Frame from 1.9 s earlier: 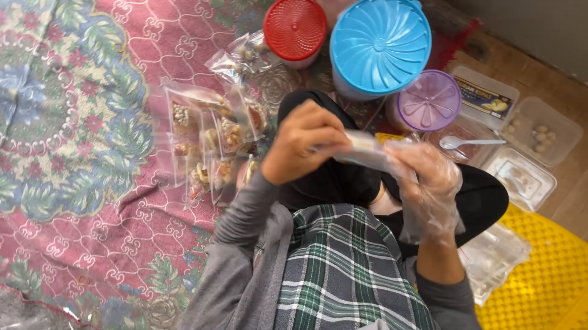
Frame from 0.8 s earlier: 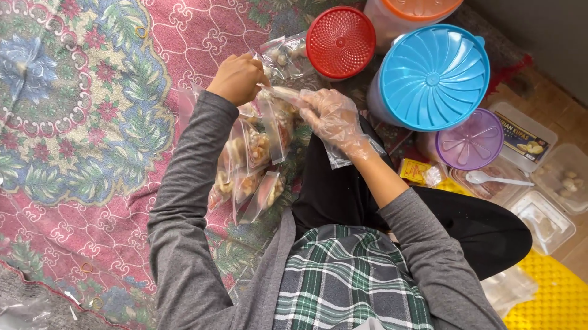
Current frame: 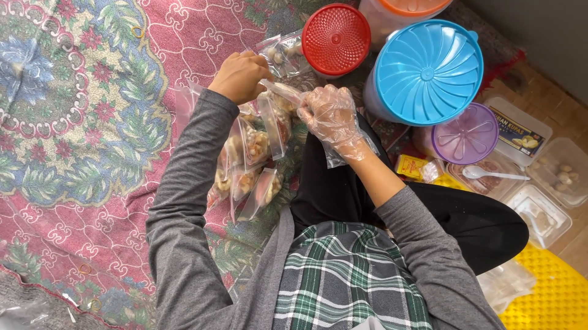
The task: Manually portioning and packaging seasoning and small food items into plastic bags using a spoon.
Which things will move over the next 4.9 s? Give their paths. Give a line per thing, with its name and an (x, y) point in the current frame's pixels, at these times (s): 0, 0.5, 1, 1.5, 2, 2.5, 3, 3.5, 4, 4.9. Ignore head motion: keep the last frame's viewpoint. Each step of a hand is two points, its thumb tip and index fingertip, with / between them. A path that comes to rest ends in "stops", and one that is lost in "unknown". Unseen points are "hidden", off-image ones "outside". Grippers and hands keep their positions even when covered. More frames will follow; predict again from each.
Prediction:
clear zip bag filled with snacks: (283, 94) (284, 94) (288, 91) (277, 57) (143, 256) (230, 220) (231, 220) (237, 222) stops
left hand: (265, 86)/(273, 81) (255, 83)/(283, 74) (272, 84)/(285, 67) (246, 50)/(255, 49) (83, 294)/(101, 285) (213, 240)/(213, 239) (240, 239)/(215, 238) (226, 225)/(203, 224) (423, 183)/(426, 170) (419, 171)/(419, 172)
right hand: (302, 109)/(307, 105) (298, 112)/(304, 95) (304, 111)/(306, 81) (311, 98)/(334, 56) (313, 120)/(317, 96) (335, 141)/(343, 118) (351, 144)/(354, 125) (385, 148)/(392, 130) (458, 200)/(476, 188) (517, 244)/(525, 241)

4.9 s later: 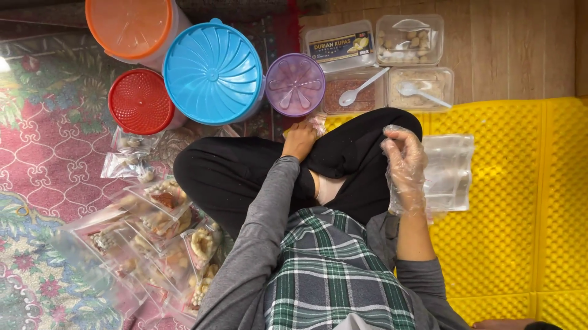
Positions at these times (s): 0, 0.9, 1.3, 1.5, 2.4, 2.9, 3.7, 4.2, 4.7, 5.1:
small clear plastic seasoning bag: (315, 124) (335, 151) (307, 187) (309, 188) (307, 179) (306, 177) (293, 169) (308, 182) (317, 166) (326, 137)
left hand: (312, 132)/(313, 132) (330, 157)/(332, 152) (305, 176)/(309, 174) (308, 181)/(309, 176) (314, 188)/(313, 185) (309, 186)/(310, 183) (303, 180)/(300, 186) (308, 188)/(305, 190) (320, 176)/(317, 153) (333, 150)/(327, 128)
right hand: (387, 141)/(389, 135) (352, 166)/(346, 158) (309, 185)/(314, 186) (310, 185)/(314, 186) (310, 185)/(315, 188) (310, 181)/(312, 181) (305, 178)/(306, 184) (310, 176)/(313, 178) (319, 164)/(325, 161) (330, 134)/(338, 130)

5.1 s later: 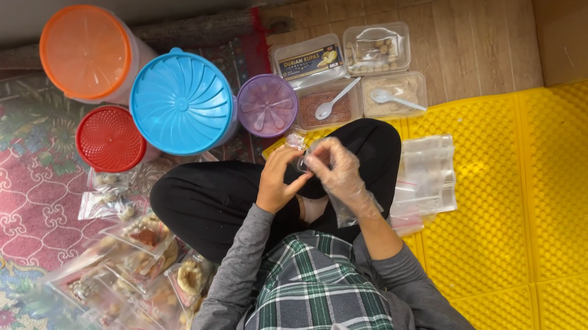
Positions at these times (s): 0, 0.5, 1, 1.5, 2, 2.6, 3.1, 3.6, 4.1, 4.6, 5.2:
small clear plastic seasoning bag: (302, 160) (284, 162) (280, 165) (277, 166) (278, 166) (290, 154) (294, 137) (315, 135) (315, 140) (306, 136) (296, 138)
white plastic spoon: (335, 100) (335, 100) (335, 100) (335, 100) (335, 100) (333, 103) (343, 98) (342, 122) (340, 129) (363, 88) (327, 99)
clear rectangular container lid: (328, 105) (328, 105) (328, 103) (390, 93) (407, 97) stops
left hand: (311, 172)/(302, 151) (262, 156)/(278, 141) (260, 158)/(275, 144) (260, 158)/(272, 145) (263, 158)/(274, 146) (275, 150)/(300, 139) (296, 141)/(297, 122) (320, 141)/(321, 124) (320, 143)/(327, 129) (318, 142)/(314, 122) (306, 146)/(298, 130)
right hand: (306, 157)/(313, 153) (360, 85)/(361, 81) (353, 91)/(357, 88) (416, 89)/(415, 83) (437, 89)/(456, 83) (347, 83)/(344, 84) (354, 96)/(360, 92) (360, 112)/(362, 112) (347, 117)/(347, 122) (384, 67)/(378, 74) (333, 82)/(332, 86)

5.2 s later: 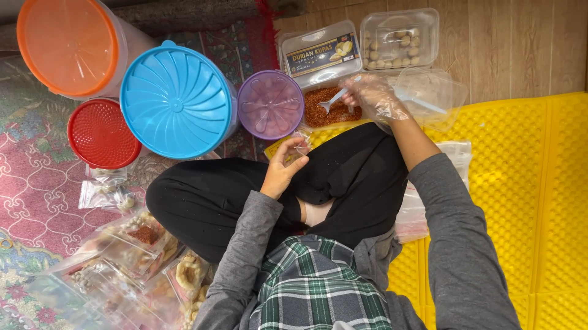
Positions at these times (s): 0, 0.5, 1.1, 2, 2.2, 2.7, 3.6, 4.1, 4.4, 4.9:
small clear plastic seasoning bag: (300, 147) (324, 120) (340, 109) (342, 108) (341, 107) (340, 107) (323, 113) (321, 120) (322, 117) (331, 110)
white plastic spoon: (336, 97) (380, 86) (384, 90) (378, 82) (381, 83) (384, 80) (368, 104) (355, 108) (370, 110) (370, 110)
left hand: (309, 158)/(302, 137) (337, 131)/(325, 111) (350, 118)/(337, 96) (325, 105)/(335, 93) (326, 108)/(331, 101) (334, 112)/(334, 106) (323, 137)/(324, 116) (328, 136)/(330, 117) (328, 135)/(327, 114) (328, 142)/(334, 117)
right hand: (344, 81)/(343, 85) (406, 67)/(395, 73) (410, 66)/(397, 74) (398, 66)/(387, 71) (400, 70)/(390, 74) (402, 69)/(391, 73) (397, 107)/(406, 79) (351, 112)/(358, 104) (354, 102)/(354, 88) (341, 105)/(346, 112)

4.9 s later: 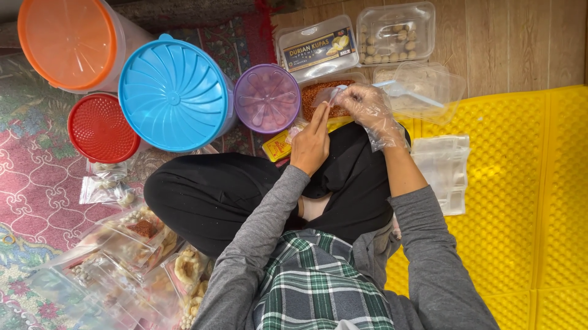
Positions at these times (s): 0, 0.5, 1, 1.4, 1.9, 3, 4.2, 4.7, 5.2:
small clear plastic seasoning bag: (327, 100) (335, 109) (332, 110) (327, 108) (316, 120) (299, 134) (331, 106) stops
white plastic spoon: (361, 88) (361, 88) (361, 88) (361, 88) (361, 88) (336, 92) (373, 77) (365, 79) (351, 73)
left hand: (324, 131)/(329, 106) (344, 130)/(341, 94) (342, 122)/(337, 101) (339, 116)/(329, 95) (326, 126)/(322, 110) (302, 136)/(298, 121) (341, 115)/(327, 95) (345, 113)/(330, 92) (344, 107)/(327, 86)
right hand: (337, 94)/(342, 101) (340, 112)/(342, 113) (340, 109)/(345, 112) (341, 109)/(348, 113) (410, 88)/(395, 70) (352, 89)/(346, 87) (402, 65)/(391, 70) (389, 66)/(381, 70) (354, 76)/(349, 84)

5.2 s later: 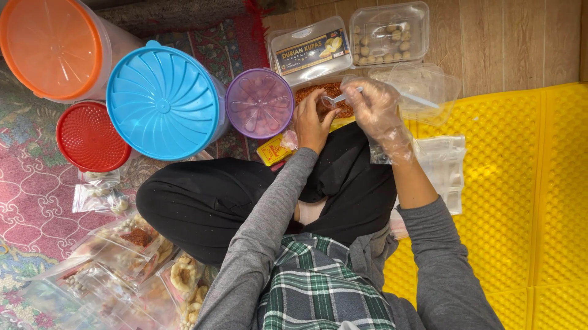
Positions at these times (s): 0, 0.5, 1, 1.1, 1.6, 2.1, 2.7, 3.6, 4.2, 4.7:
small clear plastic seasoning bag: (324, 106) (315, 111) (299, 139) (300, 138) (319, 109) (323, 106) (320, 102) (323, 102) (315, 102) hidden
white plastic spoon: (341, 97) (361, 82) (330, 88) (339, 85) (362, 80) (360, 86) (346, 93) (344, 97) (341, 88) (355, 75)
left hand: (340, 111)/(322, 90) (324, 108)/(313, 91) (316, 142)/(300, 121) (317, 140)/(300, 119) (327, 117)/(314, 99) (333, 113)/(319, 93) (331, 105)/(316, 84) (333, 110)/(321, 91) (317, 101)/(318, 93) (335, 96)/(349, 83)
right hand: (348, 82)/(343, 91) (383, 71)/(374, 71) (347, 72)/(341, 76) (359, 65)/(350, 68) (395, 57)/(386, 66) (391, 63)/(382, 71) (367, 83)/(356, 86) (364, 104)/(370, 108) (371, 92)/(378, 85) (384, 91)/(388, 86)

